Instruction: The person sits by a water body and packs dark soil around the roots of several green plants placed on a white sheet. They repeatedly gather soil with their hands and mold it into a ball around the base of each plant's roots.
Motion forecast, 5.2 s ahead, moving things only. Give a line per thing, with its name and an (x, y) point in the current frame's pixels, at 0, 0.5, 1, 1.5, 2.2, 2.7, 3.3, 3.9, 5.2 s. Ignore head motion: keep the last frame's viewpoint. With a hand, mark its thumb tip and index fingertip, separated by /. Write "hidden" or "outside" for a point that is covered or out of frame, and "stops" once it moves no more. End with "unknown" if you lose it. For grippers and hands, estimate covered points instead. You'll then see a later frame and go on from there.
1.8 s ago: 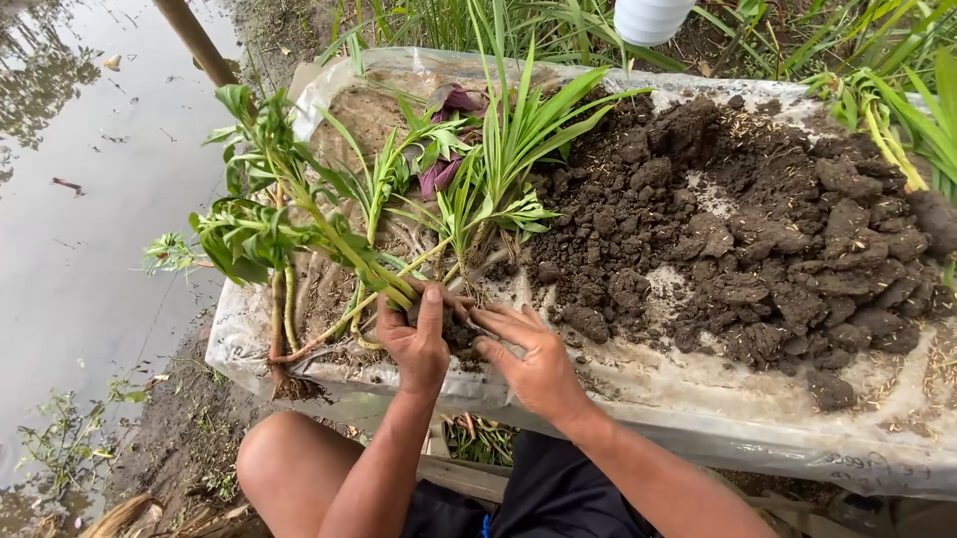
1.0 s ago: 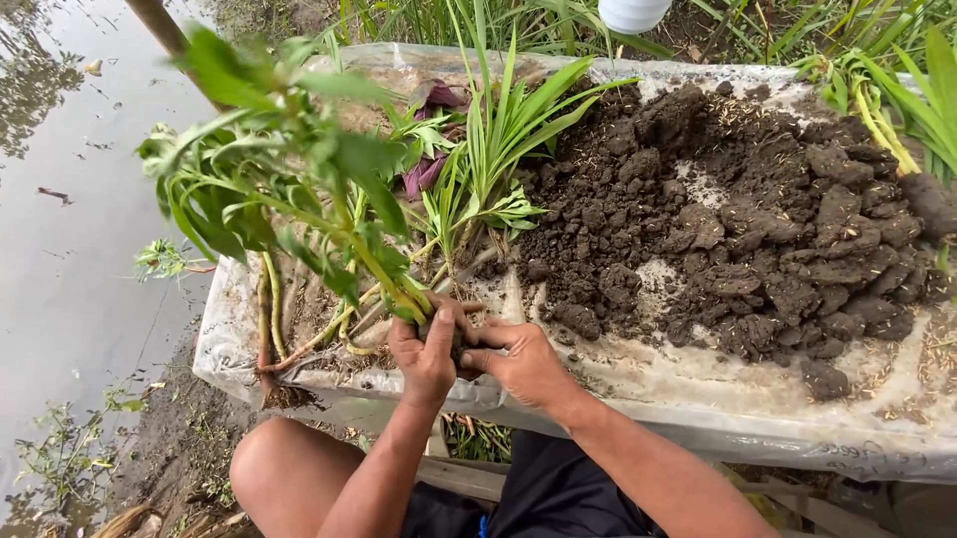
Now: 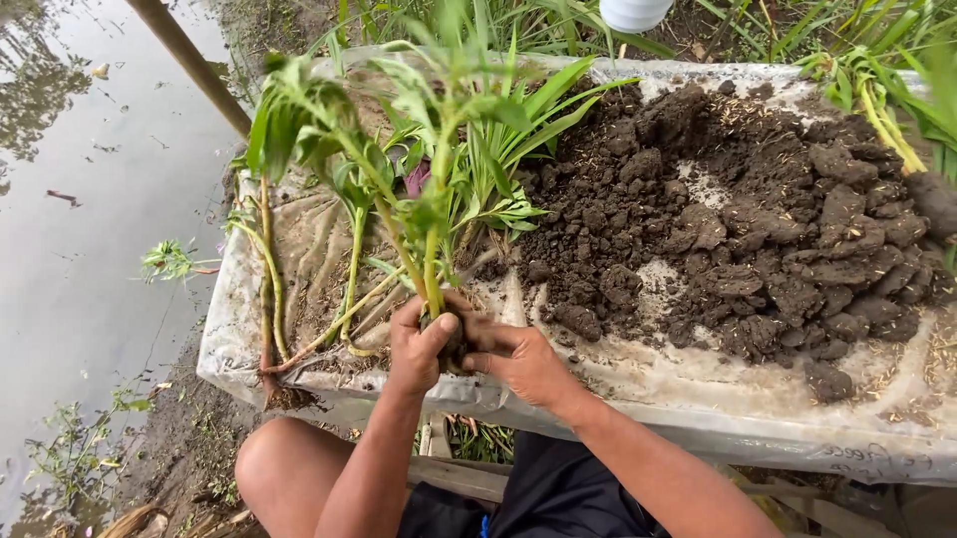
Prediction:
leafy green plant with soil root ball: (419, 232) (322, 243) (320, 250) (327, 247) (346, 247) (351, 251) (369, 248) (389, 244) (379, 250)
oblong clod of dark soil: (577, 321) (584, 302) (590, 293) (650, 217) (657, 207) stops
left hand: (453, 313)/(462, 300) (388, 281)/(400, 282) (376, 284)/(390, 289) (376, 282)/(388, 287) (396, 285)/(407, 290) (401, 290)/(412, 293) (418, 291)/(427, 297) (435, 290)/(443, 295) (416, 292)/(436, 295)
right hand: (465, 364)/(459, 342) (579, 319)/(577, 280) (586, 312)/(584, 280) (641, 230)/(651, 205) (634, 273)/(632, 254) (612, 296)/(614, 263) (619, 292)/(618, 263) (616, 279)/(620, 265) (610, 292)/(614, 266)

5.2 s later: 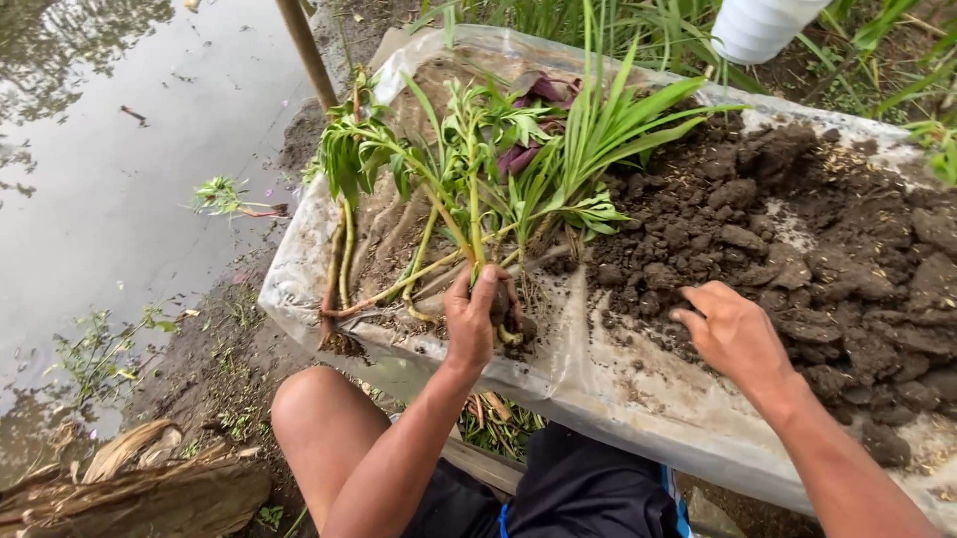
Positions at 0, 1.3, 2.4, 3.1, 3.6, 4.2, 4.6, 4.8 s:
leafy green plant with soil root ball: (464, 224) (500, 222) (493, 209) (489, 211) (455, 208) (492, 222) (541, 186) (564, 181)
left hand: (491, 272)/(507, 280) (534, 283)/(540, 286) (547, 283)/(534, 272) (511, 272)/(527, 285) (496, 269)/(520, 253) (531, 285)/(539, 289) (554, 307)/(559, 268) (552, 307)/(569, 270)
right hand: (673, 315)/(680, 290) (509, 355)/(521, 332) (523, 347)/(537, 294) (527, 331)/(533, 292) (518, 346)/(543, 287) (533, 348)/(541, 306) (549, 334)/(537, 299) (538, 333)/(527, 297)

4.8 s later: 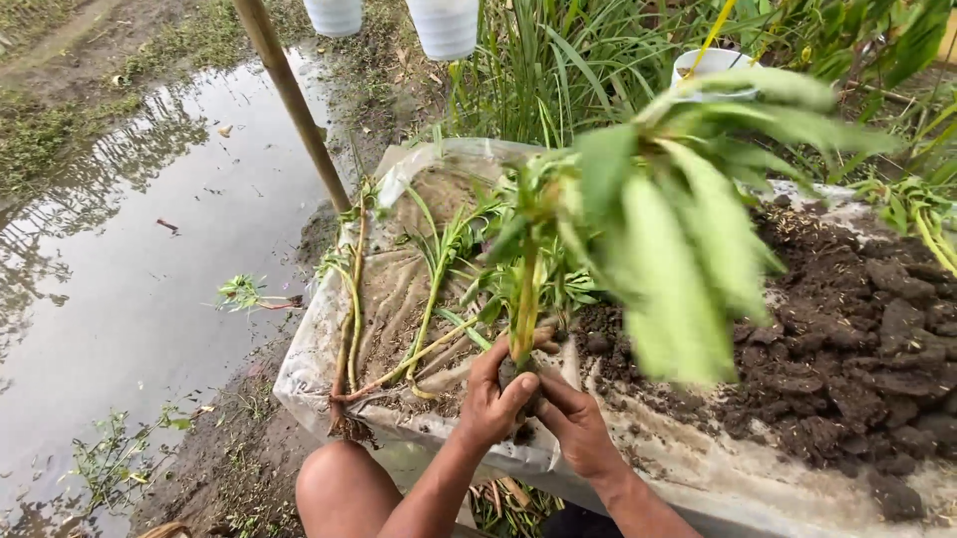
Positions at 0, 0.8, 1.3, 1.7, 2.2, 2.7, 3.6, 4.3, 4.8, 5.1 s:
leafy green plant with soil root ball: (538, 262) (540, 280) (507, 269) (481, 273) (472, 274) (475, 282) (474, 273) (482, 278) (519, 268) (494, 272)
left hand: (533, 374)/(549, 339) (535, 373)/(528, 363) (518, 356)/(512, 349) (502, 349)/(499, 340) (496, 343)/(501, 336) (478, 344)/(507, 333) (468, 328)/(502, 328) (489, 335)/(508, 327) (524, 355)/(526, 337) (525, 354)/(506, 335)
right hand: (532, 402)/(519, 367) (574, 394)/(577, 357) (650, 325)/(649, 289) (662, 362)/(664, 335) (667, 328)/(665, 315) (515, 404)/(517, 391) (504, 402)/(518, 350) (511, 408)/(524, 358) (517, 396)/(533, 371) (648, 363)/(653, 340)

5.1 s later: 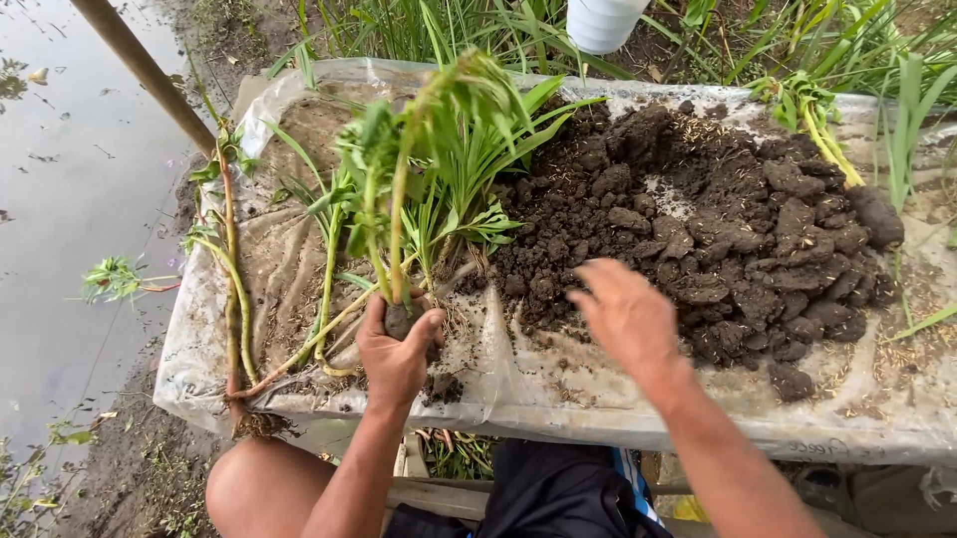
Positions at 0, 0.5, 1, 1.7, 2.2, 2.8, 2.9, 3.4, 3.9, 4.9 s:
leafy green plant with soil root ball: (393, 224) (381, 232) (361, 233) (359, 234) (361, 237) (369, 232) (367, 233) (355, 245) (398, 245) (415, 242)
left hand: (441, 311)/(418, 294) (429, 302)/(423, 289) (411, 307)/(406, 295) (418, 317)/(410, 303) (418, 331)/(407, 316) (424, 327)/(413, 313) (420, 334)/(408, 318) (410, 344)/(397, 328) (442, 343)/(427, 327) (455, 341)/(438, 328)
right hand: (570, 296)/(573, 272) (612, 298)/(619, 281) (628, 272)/(625, 255) (594, 321)/(590, 315) (594, 320)/(603, 322) (570, 311)/(593, 317) (575, 300)/(594, 305) (598, 331)/(607, 315) (590, 318)/(587, 301) (595, 297)/(600, 269)

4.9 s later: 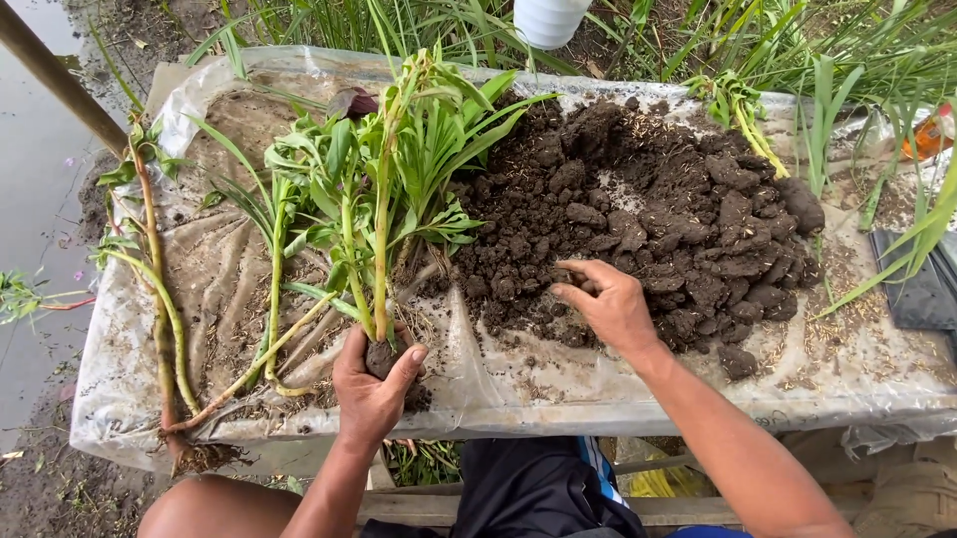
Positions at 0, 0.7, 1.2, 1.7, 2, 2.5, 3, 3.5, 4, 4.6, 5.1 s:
leafy green plant with soil root ball: (372, 247) (397, 237) (381, 234) (364, 234) (376, 229) (391, 227) (366, 229) (375, 234) (394, 231) (32, 274) outside
left hand: (422, 348)/(402, 335) (461, 341)/(432, 316) (446, 331)/(425, 317) (435, 314)/(411, 300) (454, 323)/(424, 302) (443, 325)/(421, 308) (431, 314)/(411, 301) (440, 320)/(422, 306) (449, 321)/(426, 303) (251, 337)/(227, 338) (172, 344)/(145, 355)
right hand: (557, 292)/(560, 264) (460, 339)/(449, 328) (454, 328)/(437, 326) (442, 336)/(431, 297) (454, 326)/(444, 296) (457, 320)/(445, 301) (472, 299)/(452, 295) (472, 301)/(446, 293) (460, 321)/(447, 296) (405, 386)/(395, 396) (491, 263)/(475, 244)

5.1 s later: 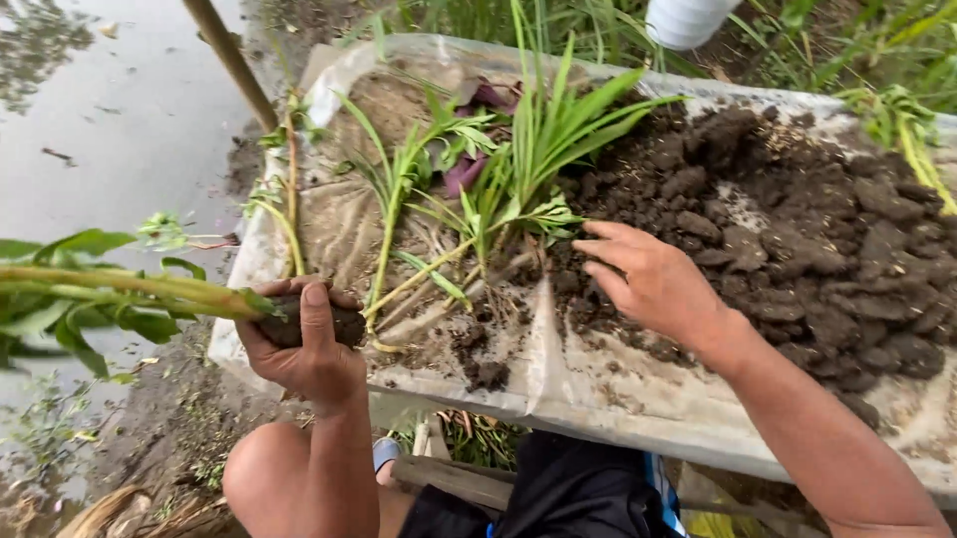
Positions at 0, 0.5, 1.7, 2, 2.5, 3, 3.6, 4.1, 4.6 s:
leafy green plant with soil root ball: (172, 294) (396, 211) (407, 221) (401, 231) (419, 223) (420, 218) (392, 214) (400, 215) (435, 223)
left hand: (308, 285)/(288, 290) (469, 286)/(449, 274) (439, 287)/(454, 264) (439, 295)/(457, 274) (437, 277)/(466, 268) (431, 275)/(464, 260) (479, 284)/(441, 258) (491, 284)/(456, 261) (503, 295)/(476, 275)
right hand: (591, 261)/(577, 239) (595, 311)/(591, 273) (516, 351)/(514, 325) (500, 354)/(508, 326) (508, 368)/(511, 328) (496, 413)/(497, 369) (506, 358)/(500, 345) (504, 347)/(502, 332) (502, 351)/(522, 337)

